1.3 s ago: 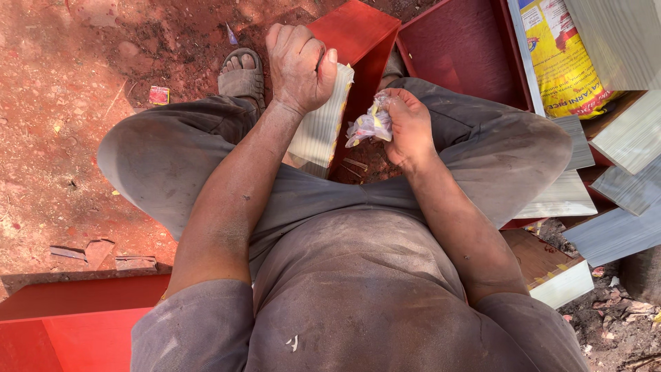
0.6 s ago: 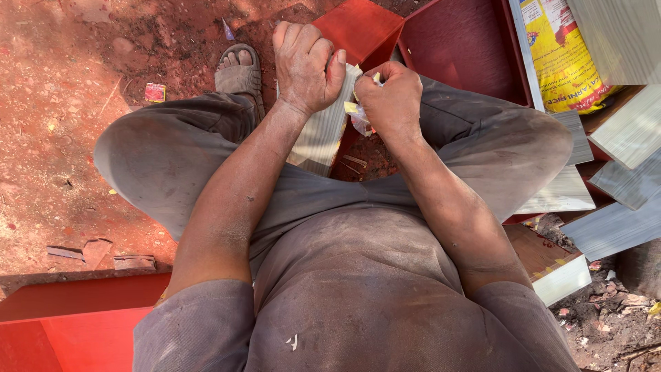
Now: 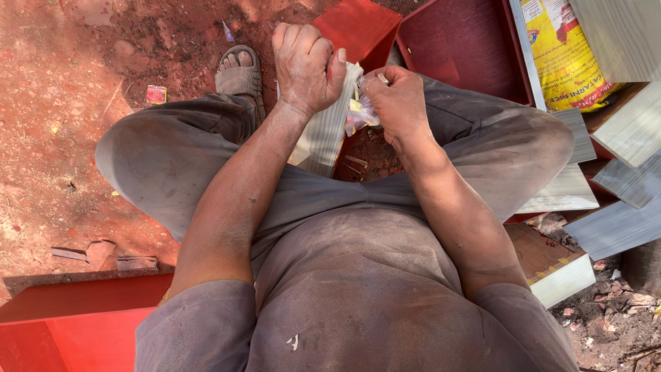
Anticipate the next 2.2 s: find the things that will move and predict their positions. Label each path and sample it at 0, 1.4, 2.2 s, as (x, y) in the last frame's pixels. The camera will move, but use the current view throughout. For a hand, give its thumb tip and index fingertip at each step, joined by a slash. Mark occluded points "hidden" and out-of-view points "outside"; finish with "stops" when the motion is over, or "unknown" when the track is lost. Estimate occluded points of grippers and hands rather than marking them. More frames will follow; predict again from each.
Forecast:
red drawer with pale wood-grain front: (339, 88) (326, 89) (322, 88)
left hand: (342, 52)/(329, 54) (325, 28)/(313, 36) (310, 16)/(303, 27)
right hand: (366, 80)/(363, 81) (374, 90)/(376, 89) (353, 94)/(354, 83)

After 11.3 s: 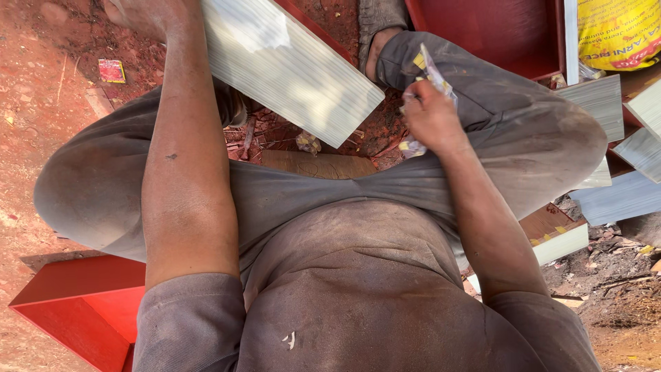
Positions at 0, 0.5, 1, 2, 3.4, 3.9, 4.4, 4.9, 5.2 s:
red drawer with pale wood-grain front: hidden (287, 50) (309, 67) (295, 95) (288, 96) (294, 98) stops
crumpled clear plastic film with yellow tape: (421, 109) (396, 135) (420, 156) (404, 141) (410, 148) (418, 148) (410, 143) (417, 143) (417, 156)
right hand: (412, 99)/(410, 96) (389, 105)/(386, 89) (418, 107)/(418, 99) (412, 83)/(413, 81) (416, 92)/(415, 88) (433, 98)/(432, 98) (417, 85)/(423, 83) (434, 93)/(433, 94) (436, 87)/(421, 93)

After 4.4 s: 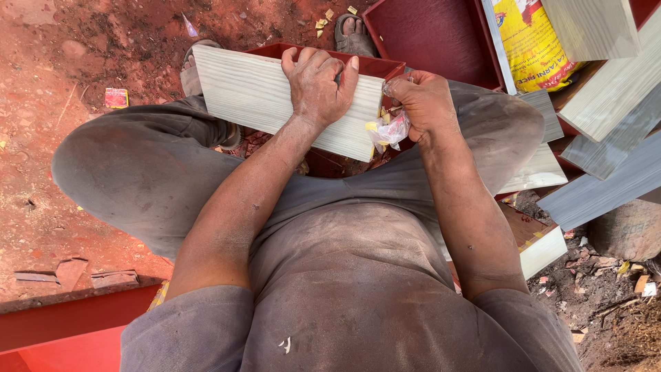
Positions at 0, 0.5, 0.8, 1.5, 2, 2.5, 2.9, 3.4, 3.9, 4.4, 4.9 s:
crumpled clear plastic film with yellow tape: (388, 129) (395, 137) (395, 143) (406, 159) (458, 161) (381, 161) (378, 163) (374, 162) (382, 165) (380, 162) (389, 166)
left hand: (355, 62)/(340, 76) (355, 61)/(341, 75) (352, 58)/(338, 73) (348, 56)/(335, 73) (324, 32)/(318, 52) (330, 36)/(321, 55) (329, 36)/(318, 52) (331, 39)/(322, 54) (329, 37)/(321, 52) (335, 44)/(326, 61) (336, 44)/(326, 61)
right hand: (389, 82)/(393, 81) (402, 95)/(402, 96) (403, 85)/(392, 93) (415, 119)/(420, 125) (513, 151)/(519, 142) (368, 119)/(369, 121) (372, 122)/(371, 119) (369, 119)/(368, 123) (377, 129)/(375, 128) (372, 121)/(374, 126) (388, 128)/(387, 131)

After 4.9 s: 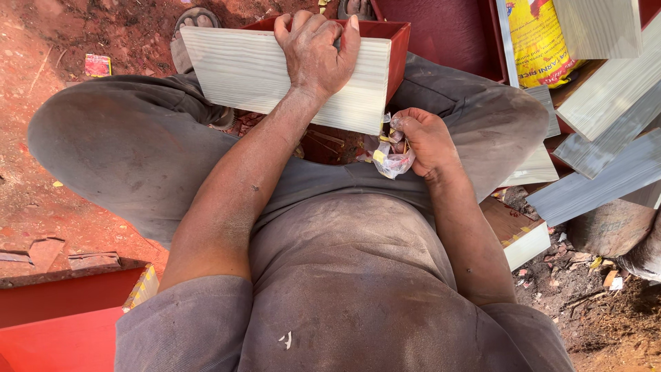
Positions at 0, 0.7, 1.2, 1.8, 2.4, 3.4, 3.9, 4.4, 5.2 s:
red drawer with pale wood-grain front: (296, 74) (297, 72) (305, 58) (320, 63) (316, 63) (310, 63) (313, 59) (324, 63) outside
crumpled clear plastic film with yellow tape: (393, 157) (397, 160) (408, 157) (347, 140) (355, 138) (301, 131) stops
left hand: (352, 23)/(339, 41) (342, 12)/(333, 33) outside/(317, 30) (324, 4)/(318, 28) (330, 3)/(321, 33) (332, 1)/(316, 38) (338, 8)/(327, 25) (342, 32)/(327, 27) outside
right hand: (396, 118)/(395, 121) (416, 130)/(416, 133) (487, 146)/(494, 139) (417, 135)/(411, 121) (394, 118)/(401, 108) (403, 121)/(402, 119) (388, 132)/(398, 110) (412, 95)/(418, 88) outside

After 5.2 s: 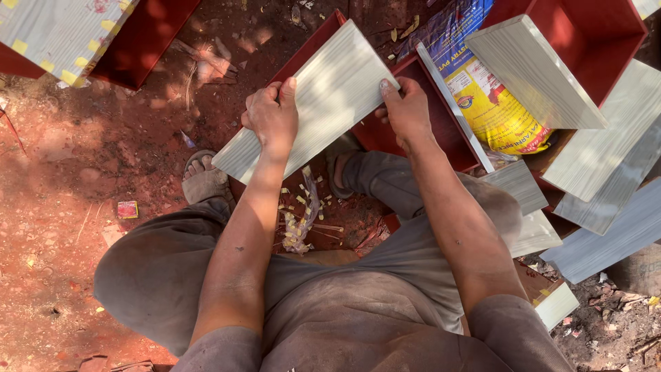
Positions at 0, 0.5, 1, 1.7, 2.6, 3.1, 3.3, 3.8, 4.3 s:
red drawer with pale wood-grain front: (305, 100) (309, 49) (311, 57) (322, 59) stops
left hand: (293, 82)/(285, 90) (313, 52)/(285, 22) (314, 51)/(285, 24) (317, 57)/(291, 31) (314, 120)/(276, 88) (319, 136)/(295, 79) (322, 139)/(298, 81) (326, 141)/(299, 79) (330, 141)/(301, 82)
right hand: (385, 82)/(388, 82) (383, 44)/(394, 28) (414, 49)/(415, 50) (433, 36)/(433, 44) (382, 193)/(381, 192) (430, 57)/(430, 48) (431, 60)/(426, 58) (434, 57)/(435, 56) (428, 60)/(432, 61)

